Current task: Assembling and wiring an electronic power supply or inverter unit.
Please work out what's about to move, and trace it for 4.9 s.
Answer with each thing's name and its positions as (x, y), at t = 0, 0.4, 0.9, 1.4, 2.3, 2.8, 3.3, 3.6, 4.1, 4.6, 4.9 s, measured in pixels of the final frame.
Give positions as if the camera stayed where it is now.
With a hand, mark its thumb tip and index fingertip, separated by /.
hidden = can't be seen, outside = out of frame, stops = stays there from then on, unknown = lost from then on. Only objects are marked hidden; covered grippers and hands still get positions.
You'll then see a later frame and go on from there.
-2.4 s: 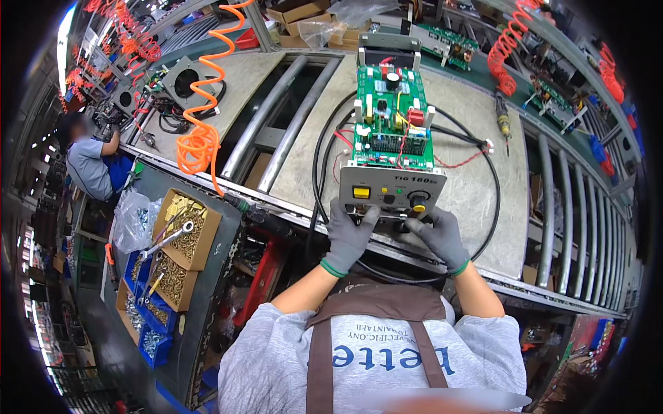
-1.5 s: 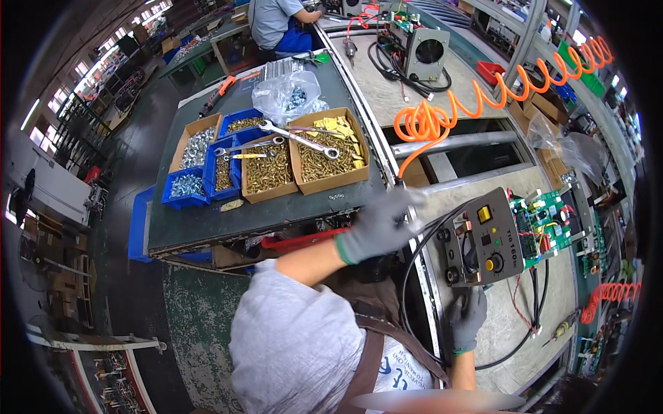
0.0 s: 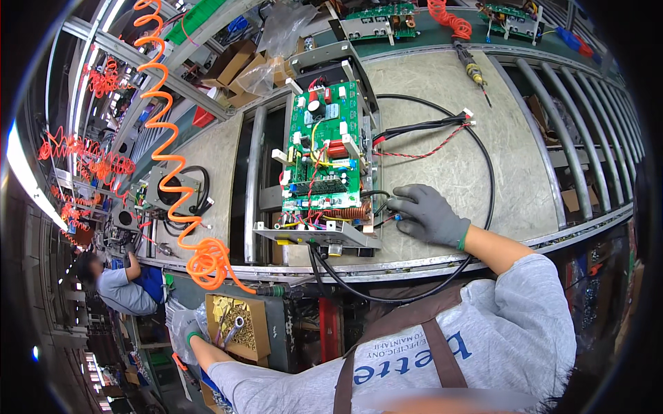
small green circuit board with blue capacitors: (395, 216) (389, 207) (397, 214) (397, 214) (392, 201) (389, 201) stops
left hand: (192, 313)/(190, 319) (190, 328)/(189, 332) (393, 279)/(389, 272) (350, 256)/(346, 248) (372, 241)/(365, 243) (370, 243)/(361, 251) (369, 246)/(360, 249) (364, 246)/(357, 248) (363, 251)/(359, 240) (365, 242)/(356, 234) (360, 242)/(351, 235)
right hand: (404, 225)/(392, 204) (401, 222)/(395, 215) (409, 276)/(391, 262) (396, 257)/(388, 243) (393, 237)/(381, 226) (387, 244)/(378, 231) (380, 246)/(371, 237) (379, 249)/(368, 238) (376, 246)/(369, 244) (376, 239)/(369, 238) (374, 238)/(371, 237)

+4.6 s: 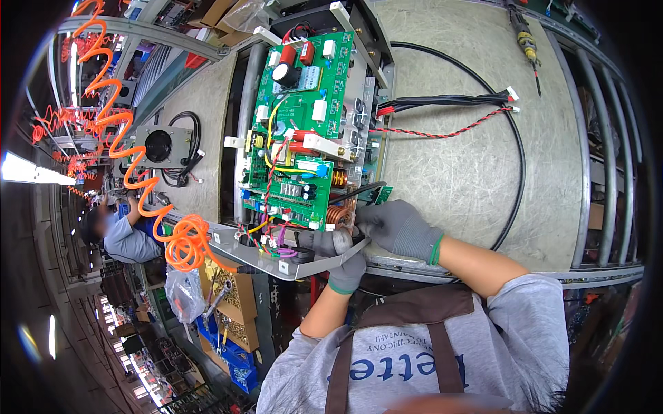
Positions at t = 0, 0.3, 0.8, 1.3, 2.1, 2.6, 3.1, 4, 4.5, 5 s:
left hand: (353, 229)/(341, 221) (347, 227)/(338, 219) (351, 227)/(341, 218) (356, 224)/(343, 218) (348, 222)/(345, 218) (357, 222)/(348, 207) (347, 225)/(349, 230) (346, 230)/(345, 226) (358, 233)/(350, 238) (348, 241)/(346, 234)
right hand: (366, 227)/(359, 222) (363, 226)/(362, 221) (363, 224)/(369, 219) (357, 221)/(353, 207) (367, 220)/(360, 205) (356, 224)/(353, 202) (370, 233)/(367, 215) (377, 246)/(374, 230) (384, 199)/(384, 181) (374, 235)/(365, 218)

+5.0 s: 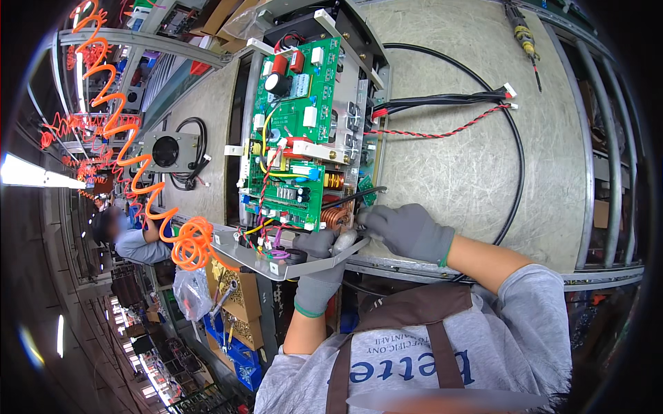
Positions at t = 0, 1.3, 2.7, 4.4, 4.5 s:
left hand: (347, 242)/(345, 235) (344, 237)/(342, 235) (375, 218)/(368, 219) (367, 220)/(361, 223) (367, 220)/(362, 223)
right hand: (373, 235)/(364, 219) (370, 233)/(365, 229) (373, 225)/(357, 204) (384, 198)/(376, 191) (383, 199)/(374, 192)

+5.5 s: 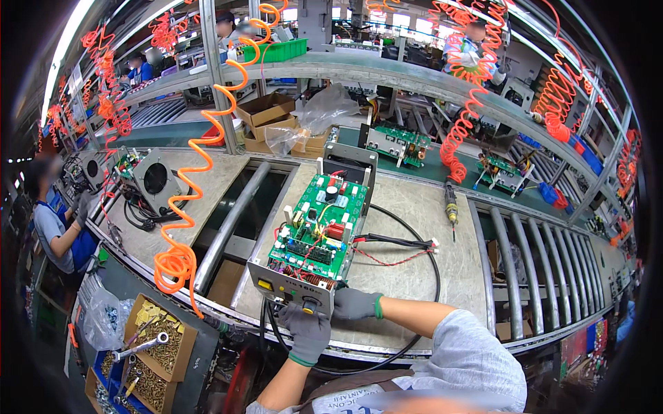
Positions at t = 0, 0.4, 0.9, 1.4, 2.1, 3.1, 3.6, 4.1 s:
yellow and black pneumatic screwdriver: (451, 205) (451, 205) (451, 205) (451, 205) (451, 205) (450, 264) (463, 287) (434, 319)
left hand: (318, 316)/(314, 311) (318, 313)/(311, 306) (330, 324)/(287, 312) (311, 317)/(272, 295) (276, 290)/(249, 274) (171, 349)/(163, 349) (164, 349)/(158, 352) (151, 351)/(145, 347)
right hand: (328, 309)/(327, 308) (324, 307)/(321, 306) (380, 217)/(383, 202) (376, 208)/(377, 206) (453, 230)/(448, 225) (454, 269)/(450, 257) (474, 287)/(465, 277) (448, 330)/(443, 308)

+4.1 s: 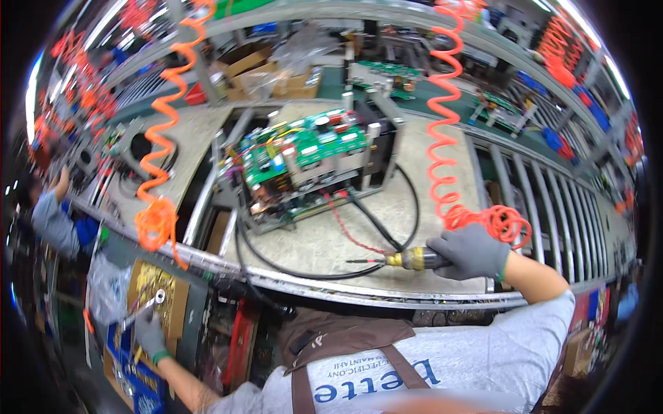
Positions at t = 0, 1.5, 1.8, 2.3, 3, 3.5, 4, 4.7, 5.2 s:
yellow and black pneumatic screwdriver: (425, 259) (435, 267) (436, 253) (424, 261) (427, 266) (424, 261) (411, 249) (408, 245) (399, 244)
black wire bundle with white connector: (378, 225) (391, 229) (388, 229) (349, 264) stops
left hand: (156, 314)/(150, 310) (383, 217)/(382, 211) (380, 224)/(377, 220) (361, 208)/(361, 203) (364, 209)/(366, 203) (370, 202)/(366, 195) (365, 207)/(352, 186) (354, 202)/(352, 187) (356, 203)/(352, 188)
right hand: (442, 273)/(436, 247) (433, 285)/(434, 277) (437, 275)/(436, 265) (422, 283)/(424, 269) (425, 286)/(423, 275) (420, 280)/(418, 273) (406, 260)/(404, 257) (403, 246)/(397, 259) (394, 257)/(390, 262)

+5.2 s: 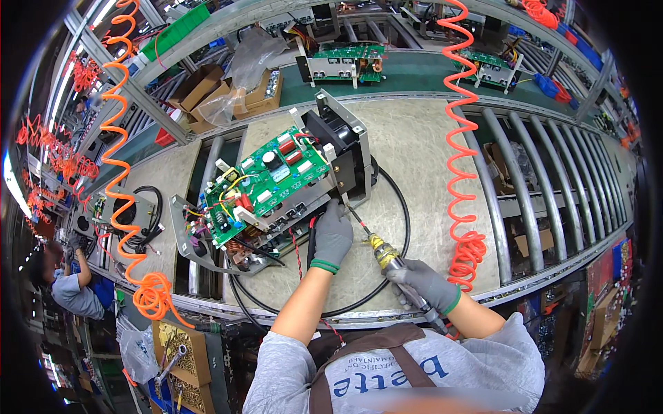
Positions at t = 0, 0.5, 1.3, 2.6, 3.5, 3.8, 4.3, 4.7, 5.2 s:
open welding inverter unit with green circuit boards: (271, 188) (271, 188) (271, 188) (372, 169) (373, 157) (358, 153) (285, 243) stops
yellow and black pneumatic screwdriver: (393, 264) (389, 264) (433, 233) (388, 86) (487, 250) (463, 235) (471, 170) (480, 215) (423, 286)
left hand: (344, 217)/(338, 200) (345, 216)/(339, 199) (246, 273)/(218, 266) (442, 244)/(444, 231) (293, 178)/(278, 167) (300, 169)/(300, 159) (315, 255)/(284, 235) (194, 363)/(190, 366) (194, 351)/(191, 355)
right hand: (391, 274)/(389, 277) (385, 273)/(384, 275) (430, 230)/(421, 234) (397, 95)/(391, 91) (484, 248)/(475, 236) (467, 220)/(448, 215) (473, 150)/(462, 150) (471, 225)/(466, 207) (430, 311)/(419, 283)

